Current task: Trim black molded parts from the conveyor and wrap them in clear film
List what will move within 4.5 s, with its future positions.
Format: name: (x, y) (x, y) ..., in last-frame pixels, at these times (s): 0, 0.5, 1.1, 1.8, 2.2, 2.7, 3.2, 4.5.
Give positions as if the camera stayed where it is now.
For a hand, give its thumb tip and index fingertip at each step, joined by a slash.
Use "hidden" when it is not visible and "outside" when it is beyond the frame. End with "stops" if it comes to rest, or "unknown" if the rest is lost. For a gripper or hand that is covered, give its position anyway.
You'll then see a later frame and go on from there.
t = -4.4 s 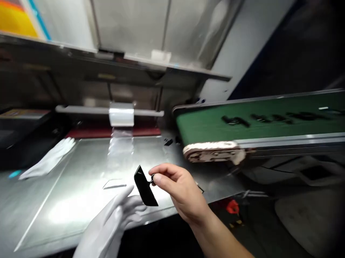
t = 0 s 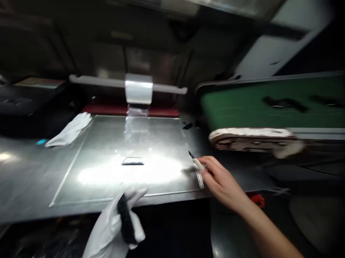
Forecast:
black trapezoid molded part: (126, 219) (111, 237) (122, 236) (122, 236) (122, 234) (122, 239) (122, 240) (126, 232)
cream utility knife: (198, 166) (115, 218) (129, 218) (132, 226) (134, 236) (132, 225) (132, 229) (137, 216)
left hand: (118, 213)/(132, 190) (100, 230)/(125, 198) (116, 227)/(139, 200) (116, 226)/(138, 206) (118, 221)/(137, 205) (117, 227)/(136, 211) (115, 228)/(135, 209) (127, 219)/(140, 196)
right hand: (198, 169)/(190, 162) (134, 226)/(114, 215) (144, 226)/(123, 218) (148, 230)/(126, 223) (149, 237)/(128, 229) (148, 231)/(128, 221) (147, 233)/(127, 223) (145, 219)/(145, 222)

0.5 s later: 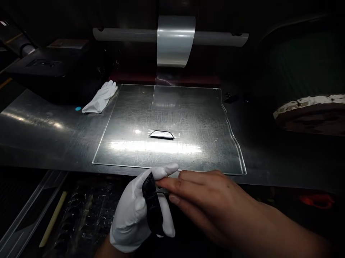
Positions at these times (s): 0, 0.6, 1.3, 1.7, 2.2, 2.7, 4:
black trapezoid molded part: (153, 205) (164, 207) (165, 207) (164, 205) (167, 212) (165, 211) (167, 203)
cream utility knife: (163, 191) (183, 195) (183, 203) (186, 214) (185, 203) (185, 207) (190, 197)
left hand: (142, 196)/(162, 170) (159, 197)/(177, 175) (159, 197)/(178, 180) (159, 192)/(177, 180) (161, 199)/(177, 186) (157, 198)/(176, 184) (170, 193)/(177, 171)
right hand: (176, 200)/(155, 185) (187, 203)/(164, 189) (190, 207)/(166, 194) (192, 214)/(168, 201) (191, 209)/(168, 193) (190, 211)/(168, 195) (188, 197)/(185, 198)

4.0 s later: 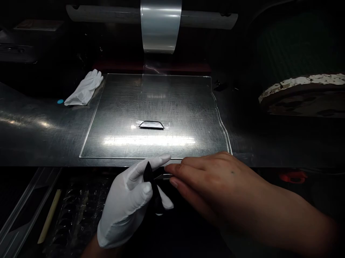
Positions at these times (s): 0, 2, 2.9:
black trapezoid molded part: (153, 188) (150, 175) (158, 182)
cream utility knife: (168, 176) (175, 182) (178, 166)
left hand: (155, 177)/(165, 158) (144, 163)/(150, 156) (157, 167)/(165, 161)
right hand: (174, 180)/(172, 182) (183, 186)/(186, 189) (190, 172)/(173, 158)

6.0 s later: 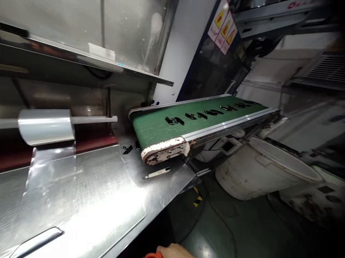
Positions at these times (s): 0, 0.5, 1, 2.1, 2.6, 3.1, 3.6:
black trapezoid molded part: hidden hidden outside outside (28, 215) (40, 212) (40, 212)
cream utility knife: (157, 173) (157, 173) (157, 173) (157, 173) (157, 173) (153, 173) (117, 184)
orange air blow gun: (154, 255) (204, 207) (186, 193) (186, 193) hidden hidden hidden
right hand: outside (197, 207)/(195, 203) (158, 224)/(161, 226) outside (57, 207)/(65, 206) (151, 178)/(150, 170) (116, 188)/(113, 185)

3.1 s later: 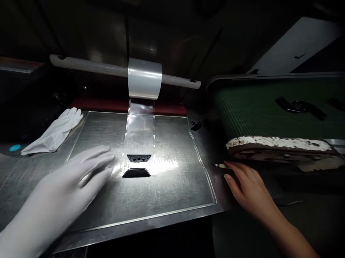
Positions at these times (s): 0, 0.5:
cream utility knife: (225, 166) (189, 161)
left hand: (108, 171)/(110, 157) (127, 166)/(128, 155)
right hand: (228, 173)/(224, 163) (194, 167)/(188, 161)

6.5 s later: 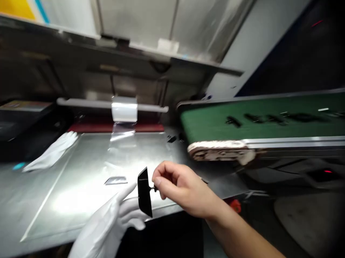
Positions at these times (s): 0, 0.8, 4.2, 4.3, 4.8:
black trapezoid molded part: (144, 192) (124, 234) (140, 239) (125, 240) (97, 241)
cream utility knife: (205, 181) (205, 181) (193, 176) (185, 174) (124, 227)
left hand: (113, 208)/(135, 191) (115, 232)/(135, 212) (131, 227)/(145, 219) (117, 231)/(134, 220) (97, 234)/(120, 217)
right hand: (157, 174)/(158, 180) (135, 227)/(132, 232) (198, 177)/(195, 168) (191, 177)/(188, 170) (134, 238)/(121, 227)

